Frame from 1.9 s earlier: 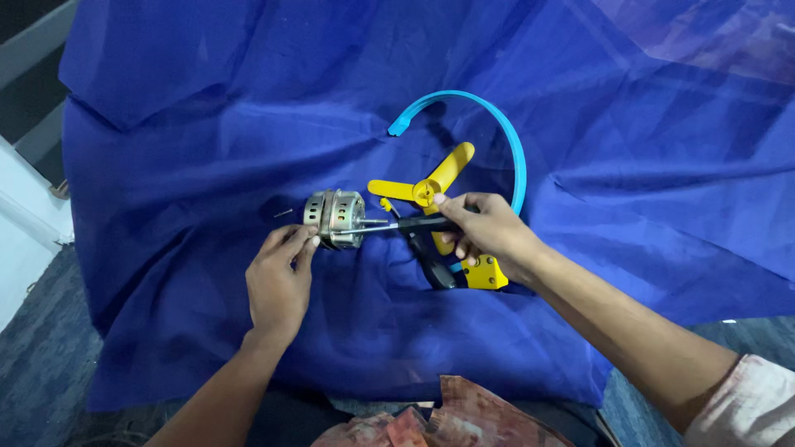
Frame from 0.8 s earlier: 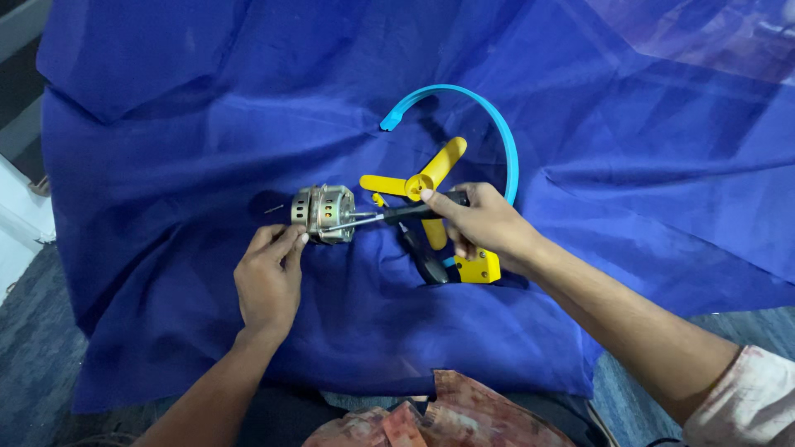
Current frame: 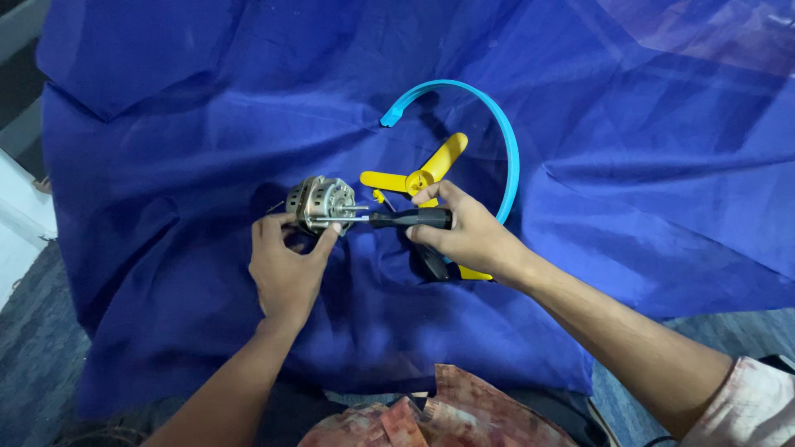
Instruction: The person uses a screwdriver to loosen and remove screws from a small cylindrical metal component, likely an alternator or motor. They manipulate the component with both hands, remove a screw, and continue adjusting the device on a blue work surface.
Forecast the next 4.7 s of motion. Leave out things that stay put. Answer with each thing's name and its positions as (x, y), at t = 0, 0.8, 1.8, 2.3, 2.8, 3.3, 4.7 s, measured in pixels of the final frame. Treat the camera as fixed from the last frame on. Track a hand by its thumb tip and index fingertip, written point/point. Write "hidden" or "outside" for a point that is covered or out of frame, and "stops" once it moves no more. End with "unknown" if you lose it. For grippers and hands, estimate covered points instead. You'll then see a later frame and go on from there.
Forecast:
black-handled screwdriver: (381, 220) (381, 237) (383, 236) (384, 242) (382, 239) (382, 235) (388, 238)
right hand: (410, 232)/(415, 209) (403, 245)/(403, 261) (395, 246)/(401, 246) (401, 233)/(403, 249) (388, 234)/(394, 246) (396, 236)/(403, 243) (396, 238)/(401, 241)

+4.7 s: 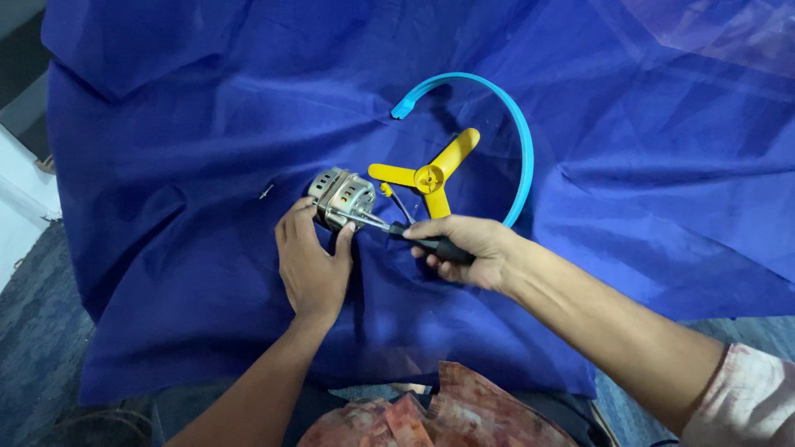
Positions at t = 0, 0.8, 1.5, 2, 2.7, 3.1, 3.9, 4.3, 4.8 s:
right hand: (408, 232)/(413, 236) (417, 228)/(419, 212) (419, 222)/(412, 243) (414, 224)/(404, 241) (405, 239)/(403, 228) (404, 230)/(394, 239) (408, 219)/(404, 241) (401, 230)/(402, 220) (406, 238)/(409, 221)

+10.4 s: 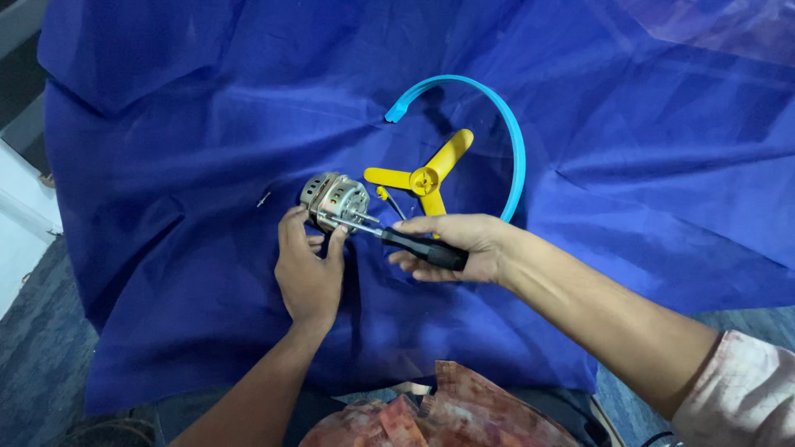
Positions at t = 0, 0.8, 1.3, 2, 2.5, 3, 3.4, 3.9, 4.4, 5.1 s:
right hand: (403, 227)/(401, 242) (400, 236)/(405, 229) (401, 230)/(401, 239) (391, 238)/(386, 262) (398, 234)/(389, 261) (395, 230)/(390, 244) (400, 233)/(392, 245) (398, 232)/(397, 241) (401, 231)/(397, 226) (406, 228)/(404, 245)

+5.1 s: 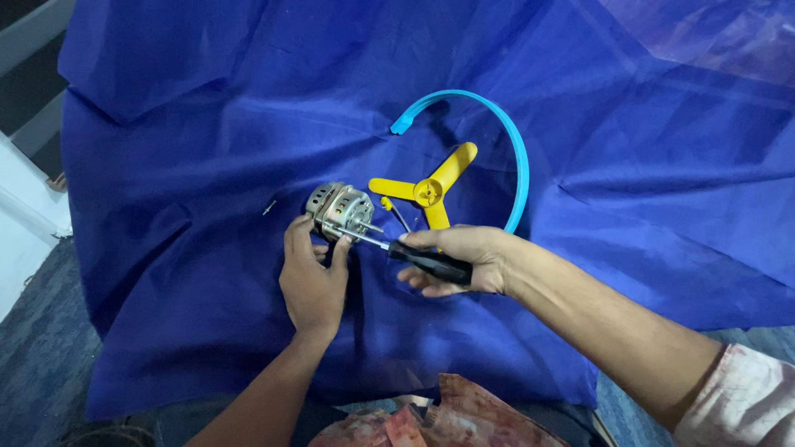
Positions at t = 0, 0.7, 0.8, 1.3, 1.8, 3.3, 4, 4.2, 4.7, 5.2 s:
cylindrical metal motor: (340, 211) (338, 211) (338, 212) (338, 212) (339, 211) (340, 210) (342, 216) (344, 215) (352, 217) (356, 216)
black-handled screwdriver: (399, 251) (398, 252) (398, 253) (396, 255) (396, 259) (394, 229) (425, 234) (420, 238) (415, 254) (415, 254)
left hand: (347, 240)/(315, 220) (345, 240)/(312, 222) (346, 240)/(312, 221) (346, 242)/(314, 222) (347, 240)/(316, 221) (307, 236)/(281, 216) (333, 239)/(305, 214) (341, 240)/(316, 212) (342, 230)/(329, 221) (350, 254)/(341, 231)
right hand: (411, 238)/(409, 255) (410, 242)/(398, 248) (406, 243)/(401, 246) (406, 244)/(396, 252) (405, 255)/(403, 272) (387, 247)/(404, 256) (414, 241)/(420, 252) (414, 248)/(421, 252) (386, 223)/(388, 217) (367, 242)/(368, 234)

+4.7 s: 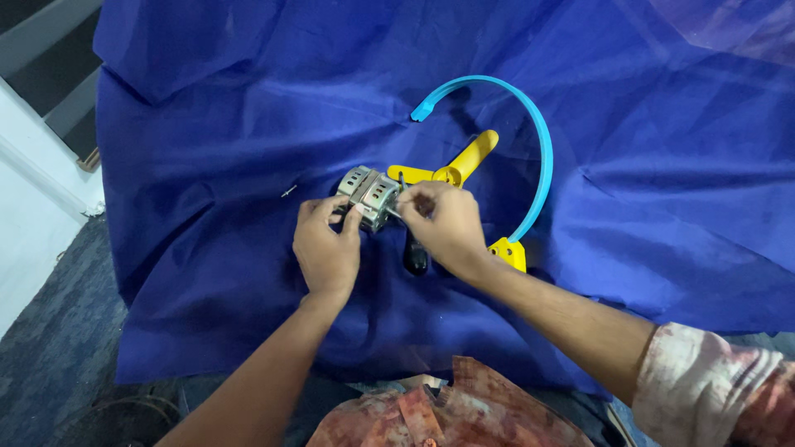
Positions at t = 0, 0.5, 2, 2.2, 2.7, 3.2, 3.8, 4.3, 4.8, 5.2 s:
cylindrical metal motor: (368, 197) (372, 197) (395, 191) (393, 190) (391, 193) (394, 187) stops
tiny metal nut: hidden hidden (362, 213) (362, 213) (378, 202) (394, 191) (399, 186) hidden hidden hidden
left hand: (358, 209)/(346, 200) (364, 233)/(356, 210) (347, 221)/(317, 182) (361, 218)/(353, 197) (345, 215)/(345, 220) (380, 186)/(382, 179) (391, 187)/(391, 174) (397, 192)/(402, 185) (402, 195)/(407, 186) (400, 201)/(405, 192)
right hand: (402, 204)/(404, 199) (382, 222)/(383, 215) (425, 222)/(408, 176) (427, 224)/(407, 175) (418, 228)/(402, 177) (407, 198)/(405, 195) (414, 188)/(413, 185) (420, 184)/(413, 187) (421, 182)/(417, 210) (425, 180)/(422, 221)

